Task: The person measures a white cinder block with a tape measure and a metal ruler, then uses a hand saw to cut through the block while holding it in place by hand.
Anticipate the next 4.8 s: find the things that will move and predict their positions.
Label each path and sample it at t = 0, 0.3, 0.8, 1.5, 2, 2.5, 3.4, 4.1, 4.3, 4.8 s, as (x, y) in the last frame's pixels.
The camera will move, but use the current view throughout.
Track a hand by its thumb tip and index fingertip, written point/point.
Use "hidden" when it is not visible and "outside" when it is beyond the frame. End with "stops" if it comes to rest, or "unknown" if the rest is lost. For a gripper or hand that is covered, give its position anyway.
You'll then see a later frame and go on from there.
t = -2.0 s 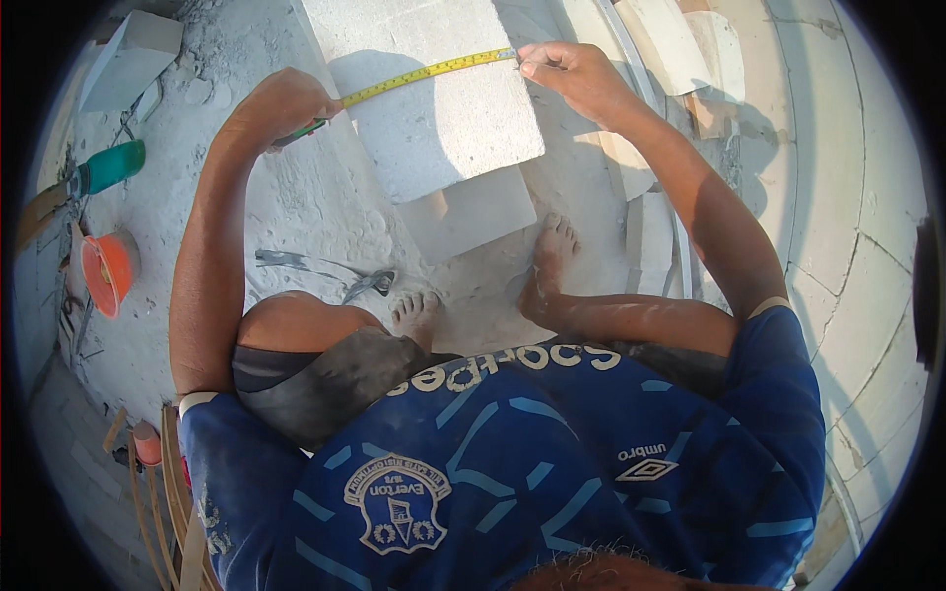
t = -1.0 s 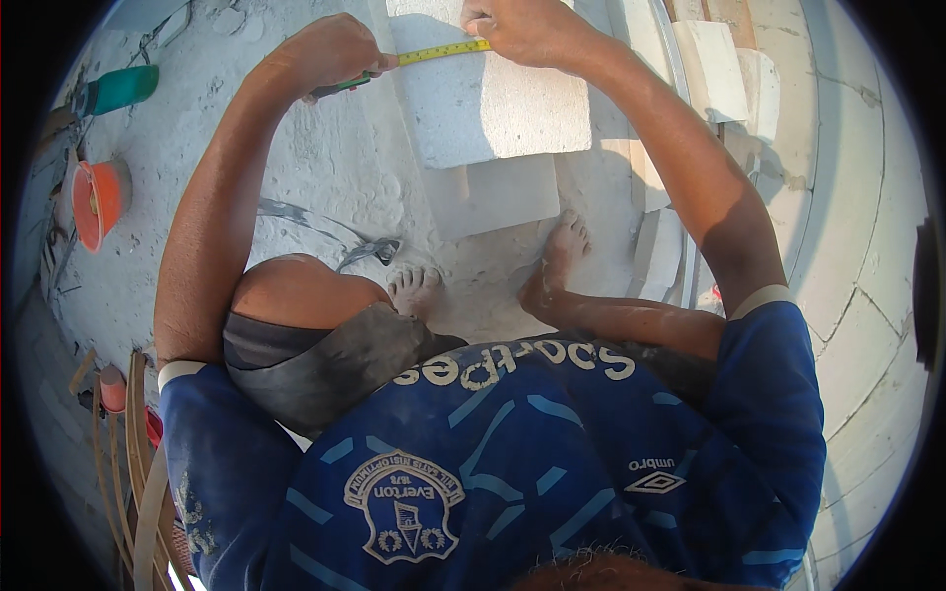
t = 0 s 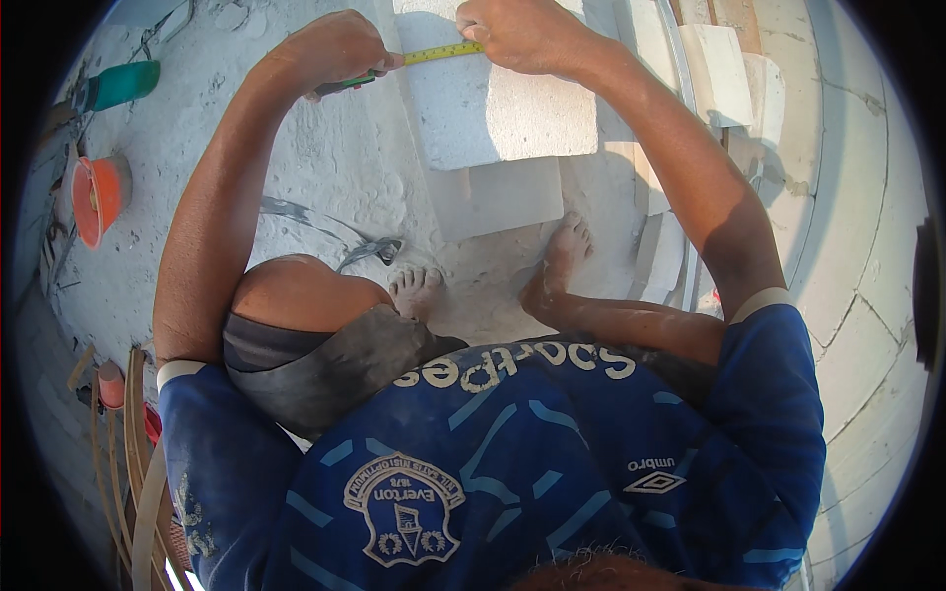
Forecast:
green tape measure: (350, 80) (349, 80) (350, 79) (350, 80) (350, 80) (354, 78) (267, 157) (304, 148) stops
long metal ruler: (684, 81) (684, 81) (684, 81) (684, 81) (684, 81) (684, 81) (684, 81) (720, 113) (758, 121) outside
small metal nail: hidden hidden hidden hidden hidden outside (638, 238) hidden hidden hidden
left hand: (394, 51)/(358, 72) (394, 58)/(361, 70) (382, 61)/(366, 54) (398, 51)/(362, 66) (378, 59)/(365, 62) (414, 65)/(372, 64) (289, 136)/(278, 136) (310, 72)/(301, 83) outside outside
right hand: (491, 42)/(494, 40) (476, 43)/(482, 37) (471, 45)/(476, 35) (482, 44)/(487, 38) (464, 39)/(475, 40) outside/(628, 3) (641, 242)/(635, 233) (681, 221)/(692, 226) (702, 228)/(713, 236) (544, 34)/(577, 46)

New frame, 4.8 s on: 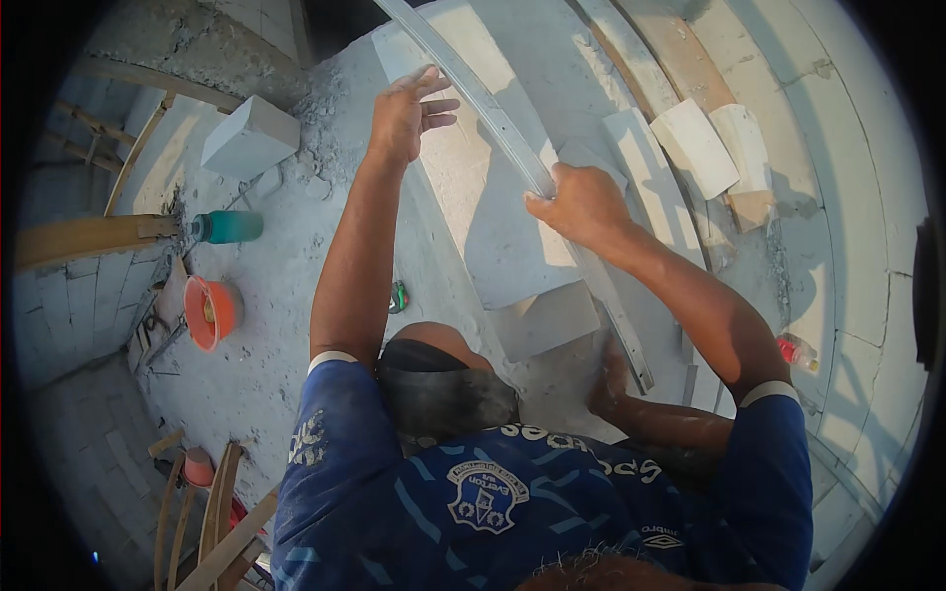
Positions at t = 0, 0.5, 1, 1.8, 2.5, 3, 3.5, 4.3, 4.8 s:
long metal ruler: (529, 165) (456, 200) (466, 203) (483, 209) (488, 239) (498, 271) (499, 268) (486, 248) (482, 236)
large white cinder block: (480, 163) (480, 163) (489, 152) (524, 188) stops
left hand: (434, 65)/(431, 69) (413, 79)/(393, 79) (394, 62)/(382, 73) (443, 130)/(451, 118) (441, 40)/(432, 52) unknown
right hand: (534, 197)/(562, 194) (448, 214)/(478, 212) (547, 154)/(579, 161) (567, 179)/(589, 200) (539, 377)/(578, 375) (526, 392)/(548, 386) (534, 383)/(555, 379) stops

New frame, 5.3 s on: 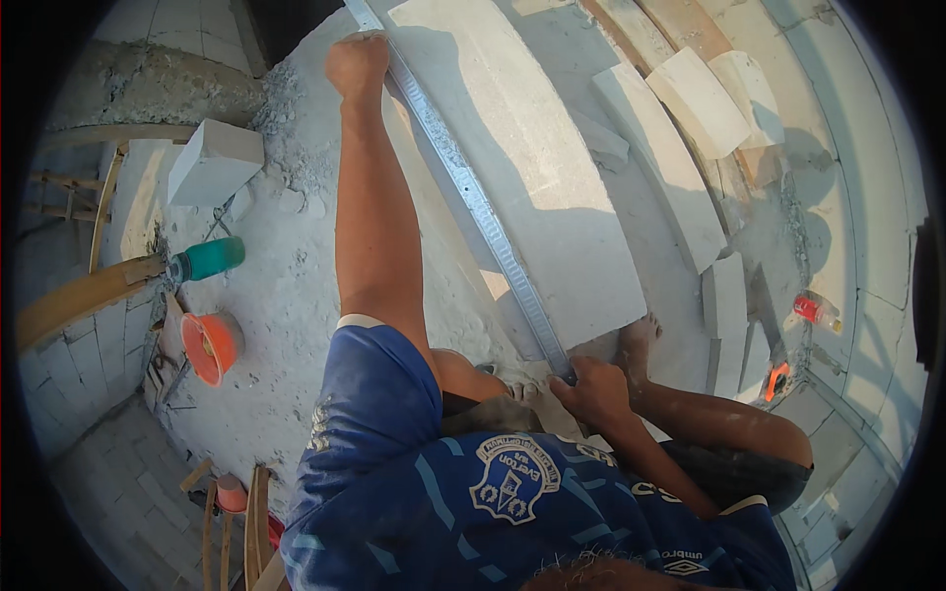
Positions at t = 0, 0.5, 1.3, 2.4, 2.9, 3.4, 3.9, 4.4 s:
long metal ruler: (469, 189) (464, 187) (458, 180) (470, 173) (473, 185) (470, 185) (468, 185) (480, 213)

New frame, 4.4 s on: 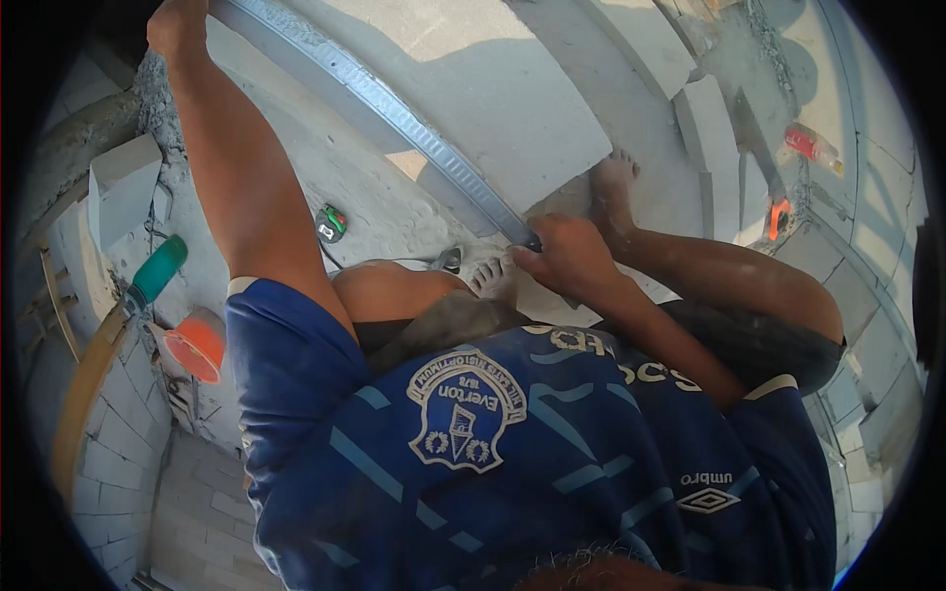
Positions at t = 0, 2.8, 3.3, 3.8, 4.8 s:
long metal ruler: (372, 92) (396, 122) (391, 117) (385, 112) (346, 69)

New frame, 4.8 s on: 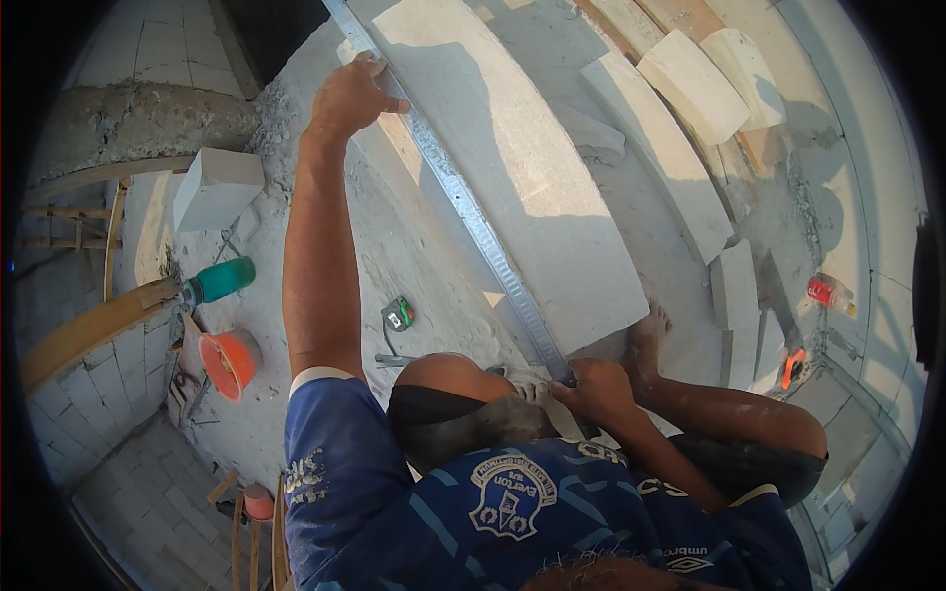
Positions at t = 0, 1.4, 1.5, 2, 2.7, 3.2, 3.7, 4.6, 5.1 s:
long metal ruler: (460, 197) (474, 205) (478, 205) (476, 195) (497, 232) (510, 257) (499, 238) (478, 204) (522, 279)
small metal nail: hidden (498, 40) (450, 15) hidden hidden hidden (560, 190) hidden hidden
left hand: (400, 104)/(379, 57) (431, 151)/(390, 71) (431, 152)/(390, 71) (438, 154)/(394, 73) (437, 154)/(396, 98) (432, 148)/(384, 80) (429, 149)/(394, 77) (429, 147)/(387, 68) (440, 158)/(419, 104)
right hand: (553, 385)/(574, 376) (509, 50)/(492, 42) (460, 18)/(444, 14) (392, 20)/(395, 22) (394, 59)/(405, 62) (546, 293)/(546, 288) (577, 202)/(564, 192) (370, 23)/(375, 25) (501, 222)/(509, 220)

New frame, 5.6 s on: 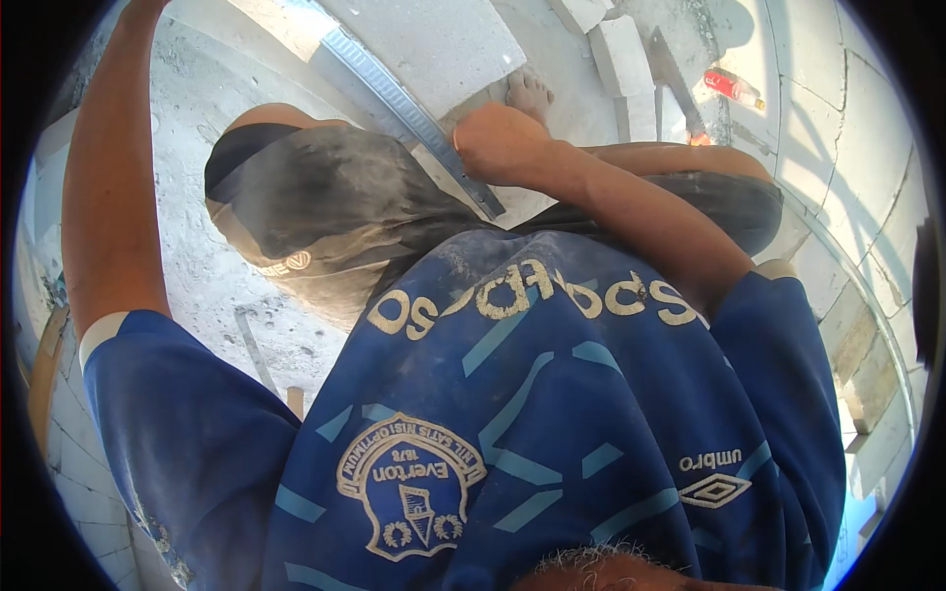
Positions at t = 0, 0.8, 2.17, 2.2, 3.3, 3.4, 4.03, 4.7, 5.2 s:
long metal ruler: (370, 71) outside (363, 55) (363, 54) (303, 0) (301, 1) outside outside (364, 51)

